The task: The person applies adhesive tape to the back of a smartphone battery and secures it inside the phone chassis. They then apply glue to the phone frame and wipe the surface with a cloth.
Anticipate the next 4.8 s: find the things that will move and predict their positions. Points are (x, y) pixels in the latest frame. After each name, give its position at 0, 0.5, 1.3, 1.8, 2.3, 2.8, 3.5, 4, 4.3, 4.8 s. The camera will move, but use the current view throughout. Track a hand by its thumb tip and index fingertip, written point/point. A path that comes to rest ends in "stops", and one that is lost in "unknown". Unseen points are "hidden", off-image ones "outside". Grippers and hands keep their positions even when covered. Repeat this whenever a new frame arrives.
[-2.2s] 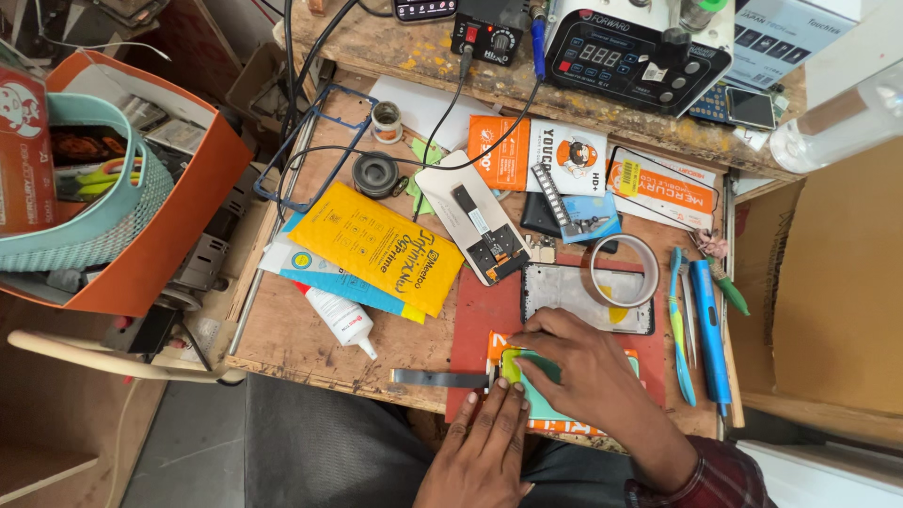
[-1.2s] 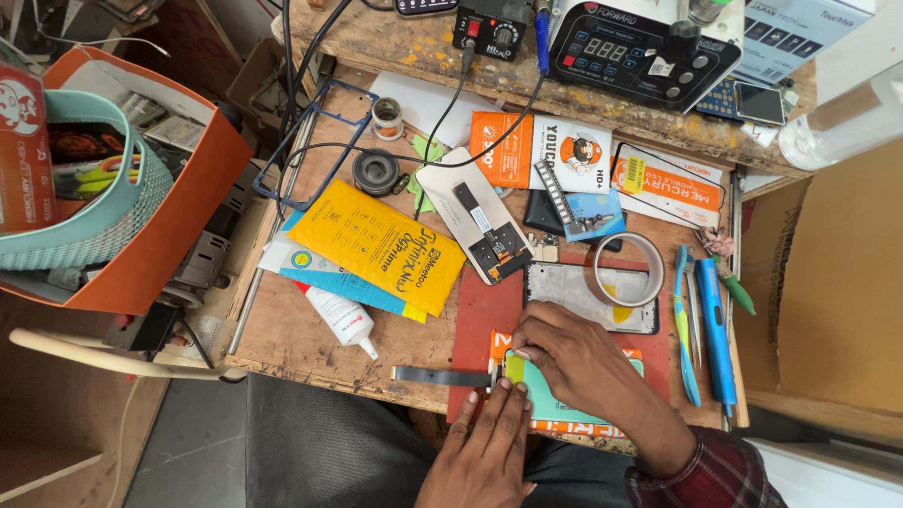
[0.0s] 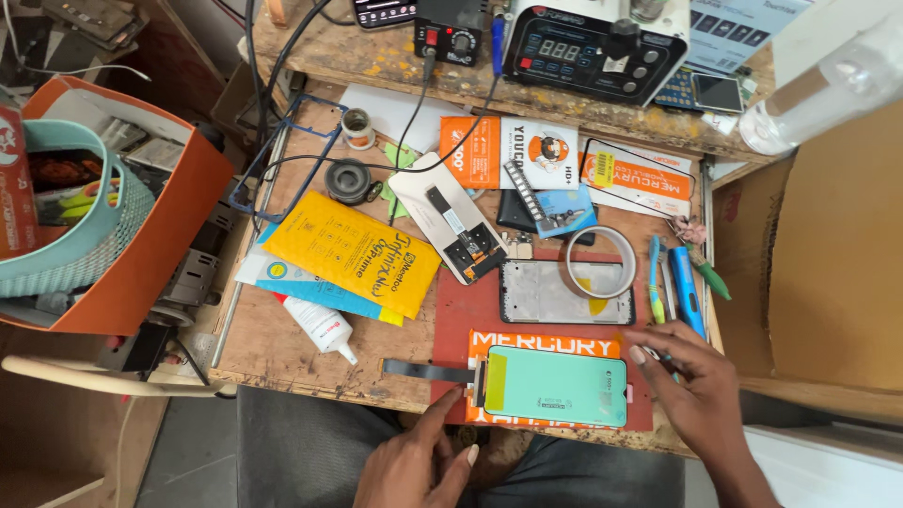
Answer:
left hand: (464, 458)/(448, 386) (470, 465)/(459, 388) (477, 466)/(462, 387) (476, 470)/(466, 377) (471, 463)/(472, 378) (468, 454)/(475, 380) (461, 453)/(475, 387) (458, 452)/(485, 386) (465, 449)/(492, 396) (462, 454)/(491, 396)
right hand: (638, 356)/(630, 332) (557, 315)/(544, 293) (623, 352)/(604, 330) (512, 423)/(524, 405) (497, 379)/(504, 395) (500, 378)/(507, 396) (502, 377)/(512, 396) (502, 378)/(511, 396) (501, 377)/(513, 394) (513, 416)/(507, 369)

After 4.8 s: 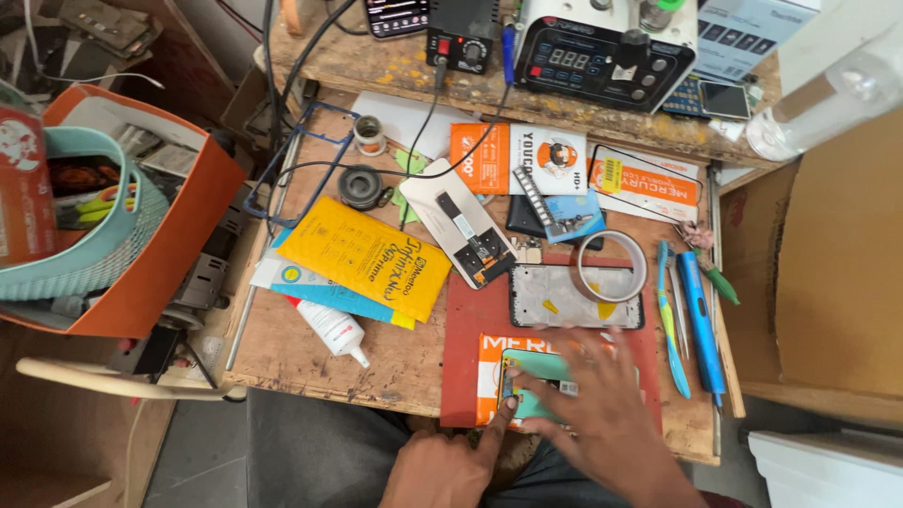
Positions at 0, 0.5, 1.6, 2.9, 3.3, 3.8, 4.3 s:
narrow strip of yellow tape: (550, 306) (550, 306) (546, 312) (511, 375) stops
left hand: (472, 458)/(501, 401) (469, 456)/(497, 398) (462, 452)/(471, 374) (466, 451)/(482, 382) (467, 451)/(488, 370) (474, 445)/(496, 377) (477, 442)/(496, 376)
right hand: (524, 421)/(518, 374) (552, 360)/(553, 323) (560, 322)/(562, 313) (523, 385)/(521, 371) (527, 387)/(517, 367) (544, 385)/(532, 369) (541, 394)/(523, 372)

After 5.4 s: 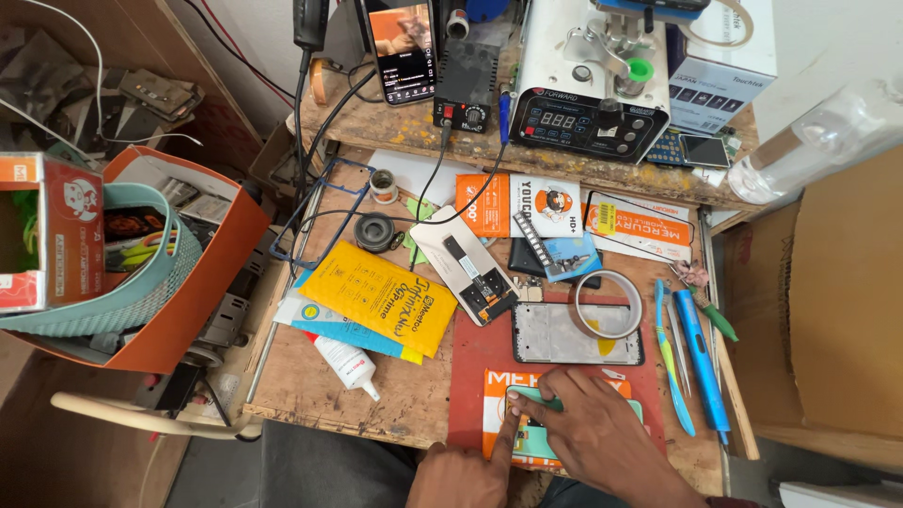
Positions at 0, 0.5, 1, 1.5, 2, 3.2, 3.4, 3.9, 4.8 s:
right hand: (554, 431)/(517, 398) (545, 435)/(519, 396) (550, 446)/(555, 414) (558, 442)/(558, 418) (561, 435)/(567, 411) (531, 446)/(526, 402) (531, 435)/(532, 395) (529, 434)/(522, 397) (535, 447)/(532, 400)

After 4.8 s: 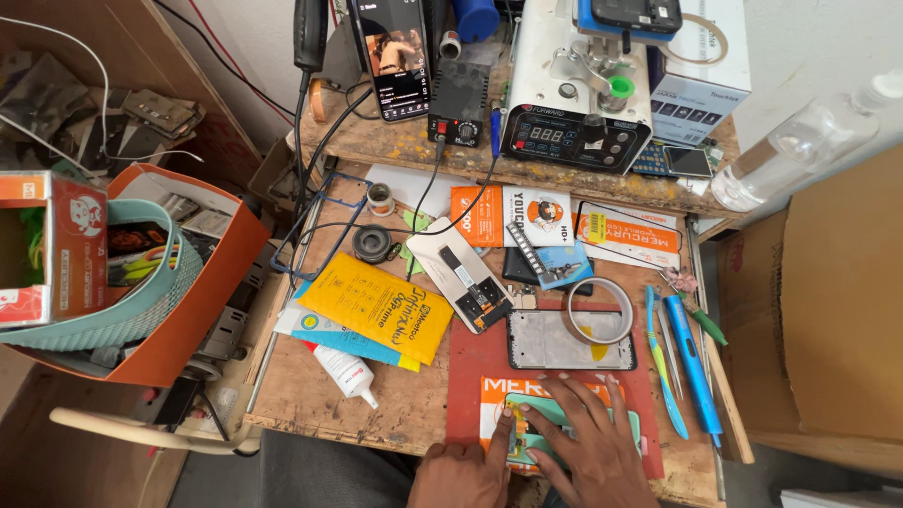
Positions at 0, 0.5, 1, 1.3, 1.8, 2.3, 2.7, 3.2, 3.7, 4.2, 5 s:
roll of amber tape: (598, 310) (598, 310) (603, 307) (609, 303) (608, 305) (630, 295) (655, 294) (655, 296) (654, 297) (632, 296) (629, 293)
left hand: (503, 470)/(502, 414) (508, 470)/(500, 405) (508, 477)/(492, 401) (510, 472)/(495, 399) (548, 410)/(536, 357) (550, 397)/(535, 354) (560, 345)/(562, 317) (581, 334)/(580, 332) (573, 324)/(574, 321) (569, 326)/(580, 310) (579, 326)/(575, 323)
right hand: (533, 453)/(529, 405) (528, 451)/(520, 408) (632, 360)/(610, 333) (628, 340)/(620, 326) (638, 349)/(622, 332) (633, 334)/(641, 324) (658, 336)/(662, 327) (655, 337)/(660, 330) (653, 336)/(656, 327) (638, 333)/(638, 319) (619, 386)/(617, 384)

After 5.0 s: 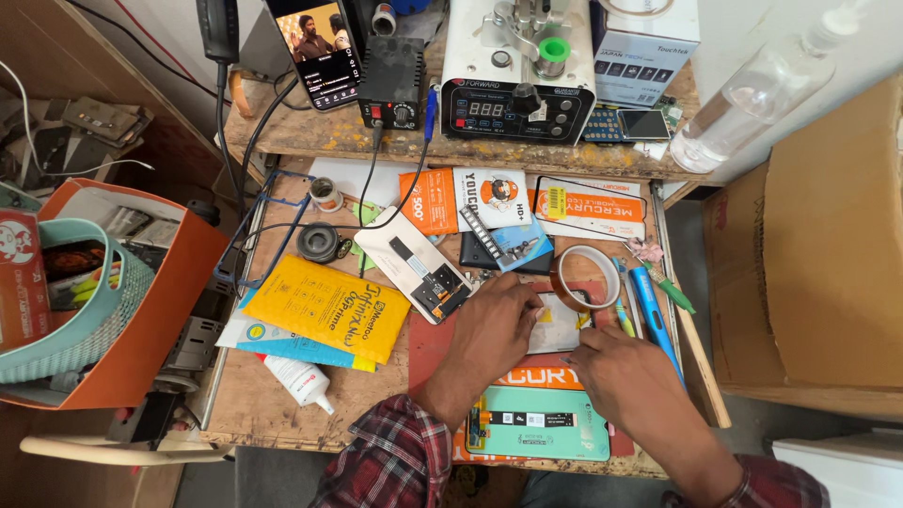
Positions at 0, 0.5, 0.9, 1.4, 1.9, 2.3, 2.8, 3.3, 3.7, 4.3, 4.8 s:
left hand: (538, 312)/(533, 310) (522, 312)/(530, 304) (513, 304)/(539, 286) (513, 303)/(541, 283) (511, 309)/(536, 288) (513, 314)/(531, 290) (515, 314)/(528, 293) (514, 315)/(527, 293) (514, 315)/(527, 296) (517, 317)/(526, 299) (522, 324)/(526, 302)
right hand: (583, 370)/(581, 368) (586, 359)/(601, 353) (578, 323)/(564, 317) (559, 313)/(545, 311) (566, 327)/(548, 315) (578, 318)/(559, 313) (562, 331)/(565, 322) stops

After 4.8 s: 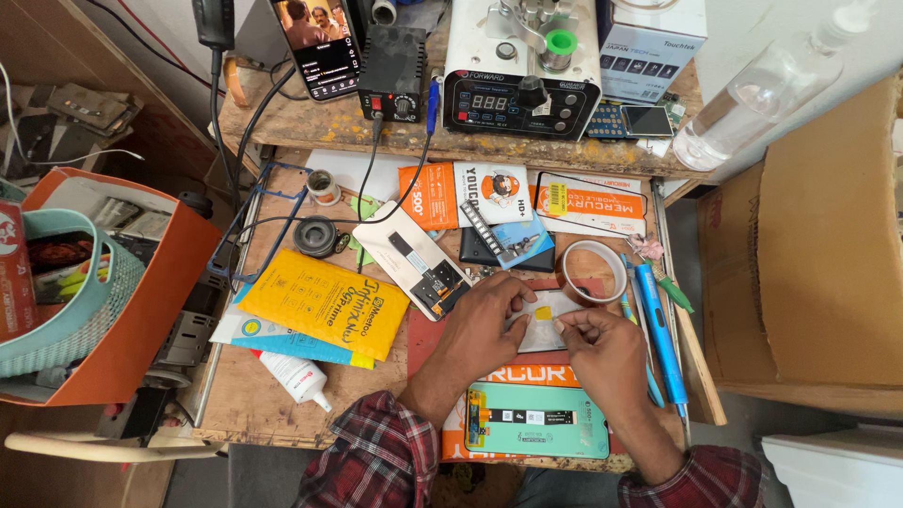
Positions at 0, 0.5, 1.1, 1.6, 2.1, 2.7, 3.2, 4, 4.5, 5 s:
left hand: (523, 321)/(528, 299) (548, 337)/(546, 320) (544, 332)/(540, 325) (553, 333)/(546, 328) (555, 338)/(551, 330) (549, 340)/(547, 330) (547, 340)/(547, 328) (527, 327)/(521, 326) (515, 368)/(514, 369) (505, 391)/(504, 390)
right hand: (560, 326)/(561, 321) (561, 327)/(563, 321) (571, 327)/(570, 318) (571, 327)/(568, 319) (573, 326)/(570, 317) (572, 325)/(571, 316) (571, 328)/(571, 319) (568, 325)/(571, 309) (559, 368)/(534, 362) (536, 392)/(525, 391)

